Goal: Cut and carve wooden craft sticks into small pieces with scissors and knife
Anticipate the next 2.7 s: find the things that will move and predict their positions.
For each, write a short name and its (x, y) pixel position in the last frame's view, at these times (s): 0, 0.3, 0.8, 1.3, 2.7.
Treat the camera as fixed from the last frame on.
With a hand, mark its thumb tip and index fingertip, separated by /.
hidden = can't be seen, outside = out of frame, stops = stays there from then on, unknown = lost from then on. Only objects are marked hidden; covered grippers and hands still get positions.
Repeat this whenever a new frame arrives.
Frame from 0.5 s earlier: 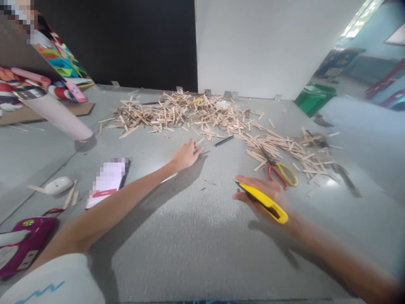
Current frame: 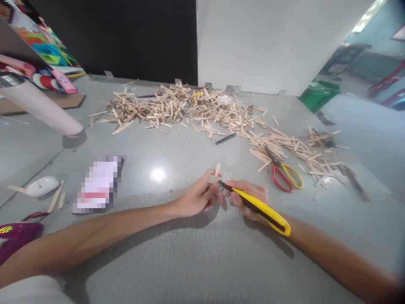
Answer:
left hand: (222, 182)/(223, 181) (221, 184)/(225, 183) (222, 187)/(223, 186) (220, 187)/(222, 186) (218, 197)/(220, 188)

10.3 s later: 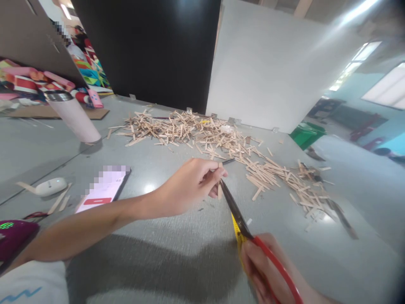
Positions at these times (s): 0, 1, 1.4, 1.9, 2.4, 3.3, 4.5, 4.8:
red and yellow scissors: (251, 241) (249, 242) (261, 238) (253, 236) (253, 232) (247, 231) (247, 223) (248, 225)
wooden craft stick: (220, 186) (218, 187) (212, 183) (209, 188) (208, 186) (200, 191) (194, 182) (197, 186)
left hand: (228, 171)/(224, 186) (228, 169)/(227, 186) (226, 174)/(221, 191) (228, 174)/(219, 191) (225, 174)/(218, 191) (222, 188)/(210, 201) (213, 177)/(202, 188) (217, 176)/(202, 190)
right hand: (240, 237)/(243, 271) (237, 238)/(249, 275) (254, 230)/(262, 282) (242, 234)/(254, 272) (243, 229)/(252, 271) (236, 233)/(251, 253) (237, 220)/(251, 252) (244, 222)/(252, 258)

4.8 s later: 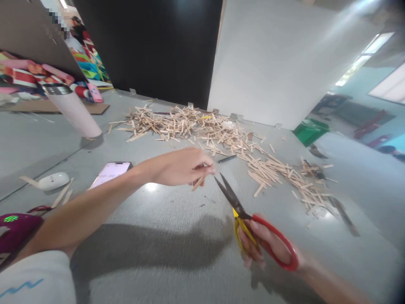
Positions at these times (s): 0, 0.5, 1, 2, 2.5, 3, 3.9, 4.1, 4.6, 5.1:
red and yellow scissors: (249, 221) (248, 222) (248, 225) (247, 224) (250, 219) (246, 210) (241, 212) stops
wooden craft stick: (199, 182) (204, 184) (206, 183) (207, 184) (220, 172) (217, 163) (212, 149) (219, 147) stops
left hand: (219, 172)/(203, 186) (222, 173)/(206, 190) (222, 173)/(214, 189) (219, 175)/(217, 187) (213, 177)/(216, 180) (208, 162)/(208, 169) (214, 156)/(216, 159) (214, 150)/(215, 161) (216, 149)/(214, 164) (218, 151)/(217, 165)
right hand: (246, 218)/(253, 254) (242, 219)/(251, 253) (242, 224)/(251, 258) (237, 224)/(251, 258) (247, 213)/(250, 253) (241, 204)/(247, 234) (230, 208)/(247, 239) stops

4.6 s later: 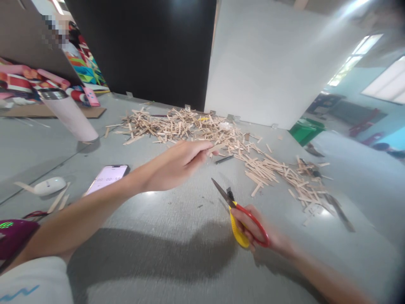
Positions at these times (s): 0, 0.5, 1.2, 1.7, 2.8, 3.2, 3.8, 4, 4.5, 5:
red and yellow scissors: (239, 211) (239, 211) (252, 223) (252, 225) (249, 224) (250, 224) (248, 225) (247, 225) (246, 227) (244, 225)
wooden craft stick: (215, 149) (215, 151) (215, 161) (221, 169) (221, 169) (220, 169) (220, 173) (219, 174) (217, 176) (212, 180)
left hand: (211, 150)/(210, 165) (213, 152)/(213, 166) (217, 170)/(217, 169) (222, 182)/(220, 180) (222, 180)/(221, 178) (221, 181)/(220, 179) (215, 184)/(221, 184) (214, 182)/(221, 184) (213, 182)/(223, 184) (204, 187)/(218, 191)
right hand: (228, 207)/(247, 237) (228, 207)/(245, 238) (252, 219)/(248, 255) (252, 223)/(249, 260) (243, 220)/(248, 259) (247, 221)/(248, 256) (240, 224)/(251, 257) (239, 227)/(252, 259) (240, 229)/(252, 258) (233, 228)/(250, 253)

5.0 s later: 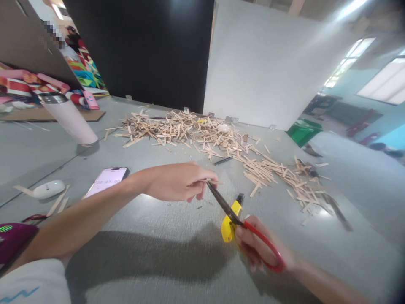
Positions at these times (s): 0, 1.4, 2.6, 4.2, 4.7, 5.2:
red and yellow scissors: (242, 225) (227, 223) (217, 215) (227, 221) (241, 206) (252, 244)
wooden craft stick: (211, 182) (205, 156) (203, 156) (218, 160) (214, 155) (223, 163)
left hand: (202, 188)/(217, 192) (190, 164)/(204, 165) (189, 164)/(201, 165) (218, 182)/(223, 169) (218, 174)/(218, 160) (228, 186)/(227, 176)
right hand: (231, 229)/(249, 253) (228, 228)/(234, 235) unknown

